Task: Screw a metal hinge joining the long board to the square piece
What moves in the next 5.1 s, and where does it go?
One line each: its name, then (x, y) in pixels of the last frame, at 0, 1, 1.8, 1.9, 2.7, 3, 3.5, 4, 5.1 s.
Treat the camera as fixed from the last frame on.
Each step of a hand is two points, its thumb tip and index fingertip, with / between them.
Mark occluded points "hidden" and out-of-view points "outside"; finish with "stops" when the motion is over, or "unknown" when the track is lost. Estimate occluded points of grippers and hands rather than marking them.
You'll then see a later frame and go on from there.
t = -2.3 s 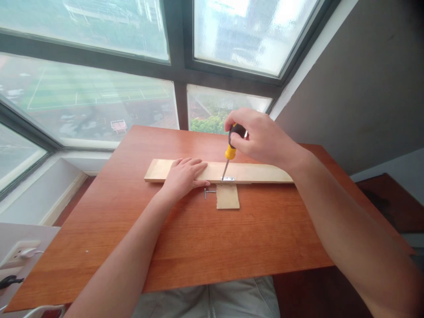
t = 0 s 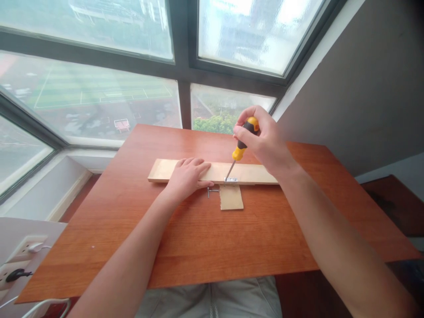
yellow and black screwdriver: (239, 151) (237, 153) (239, 151) (238, 152) (242, 145) (254, 152) (264, 153) (264, 153) (252, 155)
right hand: (239, 131)/(238, 125) (242, 146)/(232, 139) (240, 138)/(236, 136) (244, 144)/(232, 137) (252, 140)/(243, 135) (260, 138)/(259, 135) (275, 140)/(274, 138) (275, 141)/(274, 141) (248, 141)/(259, 143)

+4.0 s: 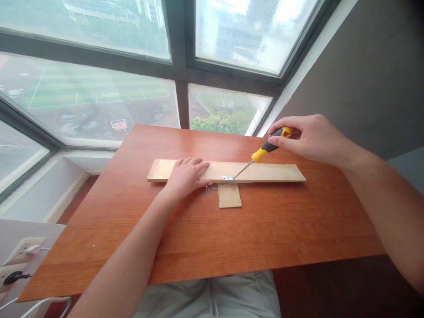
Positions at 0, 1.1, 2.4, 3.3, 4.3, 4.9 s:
yellow and black screwdriver: (260, 152) (248, 154) stops
right hand: (271, 140)/(270, 140) (245, 140)/(255, 141) (251, 135)/(256, 137) (249, 137)/(252, 138) (250, 136)/(245, 134) (248, 130)/(246, 129)

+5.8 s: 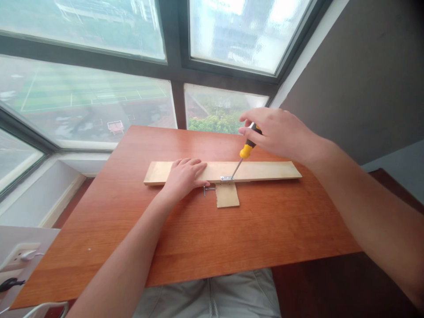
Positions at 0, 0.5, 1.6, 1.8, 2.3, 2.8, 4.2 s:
right hand: (244, 130)/(238, 126) (243, 132)/(240, 126) (248, 132)/(240, 131) (248, 137)/(235, 132) (243, 127)/(240, 123) (241, 125)/(242, 127) (266, 122)/(257, 121)

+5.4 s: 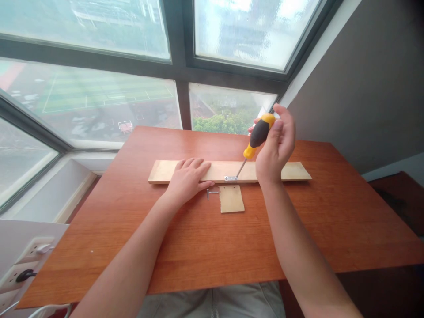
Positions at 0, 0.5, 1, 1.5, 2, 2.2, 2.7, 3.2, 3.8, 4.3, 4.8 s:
right hand: (280, 124)/(272, 110) (263, 124)/(267, 117) (248, 130)/(263, 116) (253, 129)/(267, 114) (249, 132)/(269, 111) (257, 132)/(271, 112) (260, 126)/(253, 126) (256, 138)/(243, 134) (251, 138)/(243, 130) (248, 127)/(238, 109) (254, 132)/(250, 117)

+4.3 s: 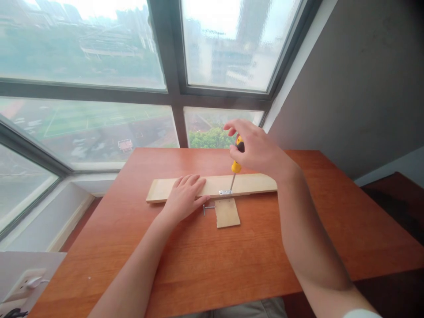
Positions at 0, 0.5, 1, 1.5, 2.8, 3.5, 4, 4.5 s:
right hand: (235, 146)/(225, 132) (240, 151)/(235, 138) (240, 146)/(238, 132) (240, 145)/(235, 134) (240, 146)/(242, 138) (245, 148)/(239, 130) (247, 150)/(240, 134) (246, 151)/(237, 133)

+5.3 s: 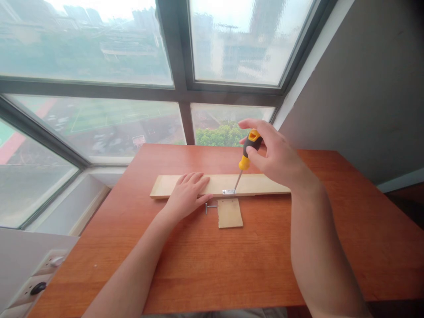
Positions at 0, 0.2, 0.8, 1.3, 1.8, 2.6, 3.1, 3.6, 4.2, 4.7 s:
right hand: (250, 148)/(238, 127) (246, 147)/(243, 128) (248, 149)/(244, 132) (245, 146)/(250, 126) (246, 150)/(248, 136) (245, 148)/(252, 135) (254, 149)/(249, 131) (251, 150)/(243, 130) (248, 154)/(240, 131) (247, 150)/(247, 131)

